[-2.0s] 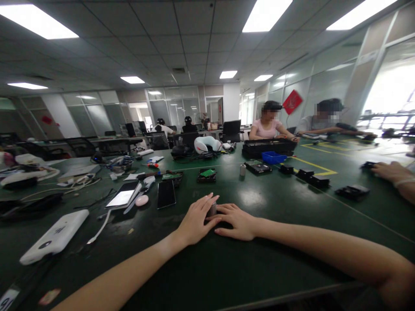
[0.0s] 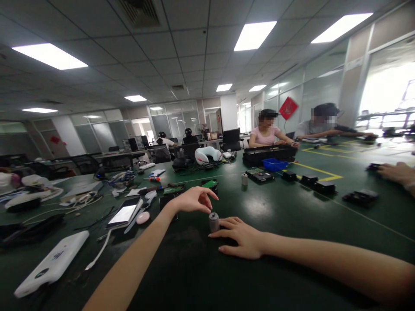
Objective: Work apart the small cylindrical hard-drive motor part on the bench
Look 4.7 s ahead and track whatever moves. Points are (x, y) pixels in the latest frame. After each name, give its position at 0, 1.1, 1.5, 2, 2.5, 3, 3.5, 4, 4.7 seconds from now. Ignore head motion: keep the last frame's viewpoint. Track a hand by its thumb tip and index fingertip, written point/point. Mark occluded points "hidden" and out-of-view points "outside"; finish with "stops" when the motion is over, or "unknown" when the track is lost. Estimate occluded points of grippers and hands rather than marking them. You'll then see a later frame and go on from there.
left hand: (212, 215)/(218, 201) (215, 220)/(223, 208) (216, 219)/(222, 209) (205, 206)/(209, 201) (201, 215)/(205, 208) (206, 209)/(207, 204) (215, 217)/(221, 209) (217, 220)/(222, 203) (215, 213)/(216, 208)

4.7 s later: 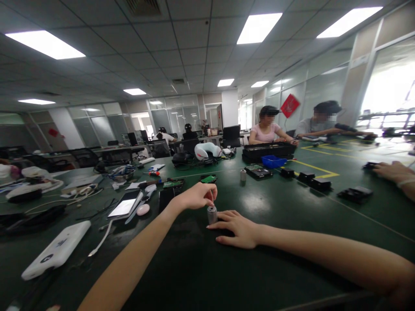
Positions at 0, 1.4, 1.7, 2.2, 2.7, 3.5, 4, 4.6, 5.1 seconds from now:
left hand: (213, 206)/(214, 200) (200, 207)/(199, 203) (203, 206)/(202, 202) (212, 208)/(211, 206) (213, 208)/(214, 206) (210, 224)/(203, 210) (219, 238)/(219, 225) (220, 238)/(221, 222) (218, 236)/(210, 234)
right hand: (220, 243)/(208, 229) (219, 242)/(208, 228) (219, 242)/(208, 228) (219, 242)/(208, 228) (219, 242)/(208, 228) (218, 233)/(208, 213) (215, 223)/(206, 208) (223, 217)/(217, 210) (224, 209)/(223, 207)

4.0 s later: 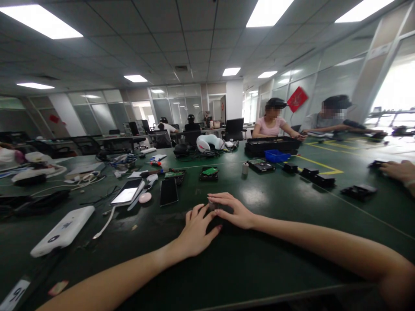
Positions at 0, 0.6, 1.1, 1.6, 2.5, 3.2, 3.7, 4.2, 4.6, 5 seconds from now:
left hand: (220, 228)/(220, 215) (220, 227)/(222, 212) (219, 225)/(211, 224) (219, 222)/(211, 218) (219, 217)/(216, 206) stops
right hand: (217, 213)/(208, 199) (224, 208)/(218, 201) (226, 201)/(224, 198) (226, 201)/(225, 194) (219, 201)/(219, 185) (219, 205)/(218, 187) (222, 193)/(224, 178) (231, 200)/(230, 187) stops

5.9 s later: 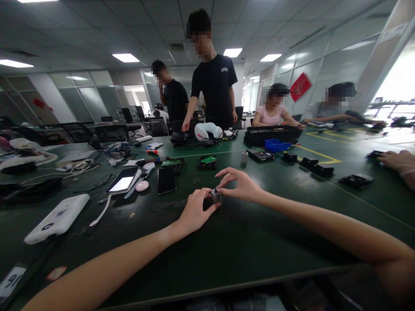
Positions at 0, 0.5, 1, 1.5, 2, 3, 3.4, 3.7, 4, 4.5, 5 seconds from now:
right hand: (220, 191)/(217, 178) (220, 192)/(216, 179) (220, 193)/(218, 179) (219, 192)/(219, 180) (220, 194)/(218, 178) (228, 181)/(230, 171) (229, 188)/(230, 181) (226, 185)/(228, 176) (220, 189)/(220, 178) (220, 191)/(219, 177) (219, 192)/(218, 180)

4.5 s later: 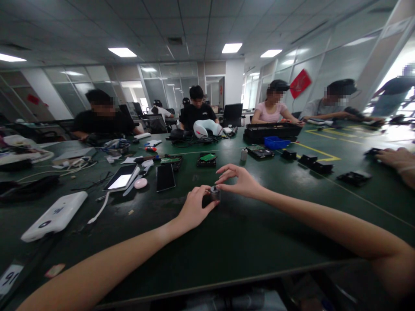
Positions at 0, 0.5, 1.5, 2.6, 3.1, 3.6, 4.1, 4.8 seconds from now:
right hand: (219, 188)/(218, 175) (218, 190)/(217, 177) (219, 188)/(219, 175) (228, 184)/(228, 175) (221, 188)/(219, 176) (220, 185)/(220, 175) (220, 189)/(219, 178) (220, 187)/(218, 186)

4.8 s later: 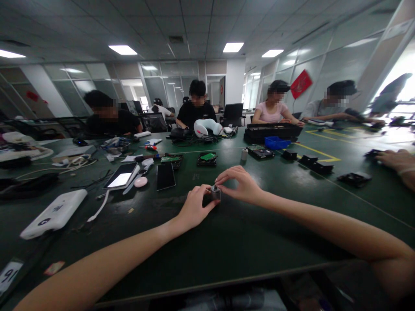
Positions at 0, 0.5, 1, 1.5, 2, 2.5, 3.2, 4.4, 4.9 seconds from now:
right hand: (220, 186)/(219, 186) (219, 189)/(218, 178) (218, 188)/(218, 177) (219, 189)/(218, 176) (219, 189)/(219, 177) (218, 186)/(220, 173) (226, 187)/(226, 179) (220, 188)/(219, 178) (219, 189)/(219, 179)

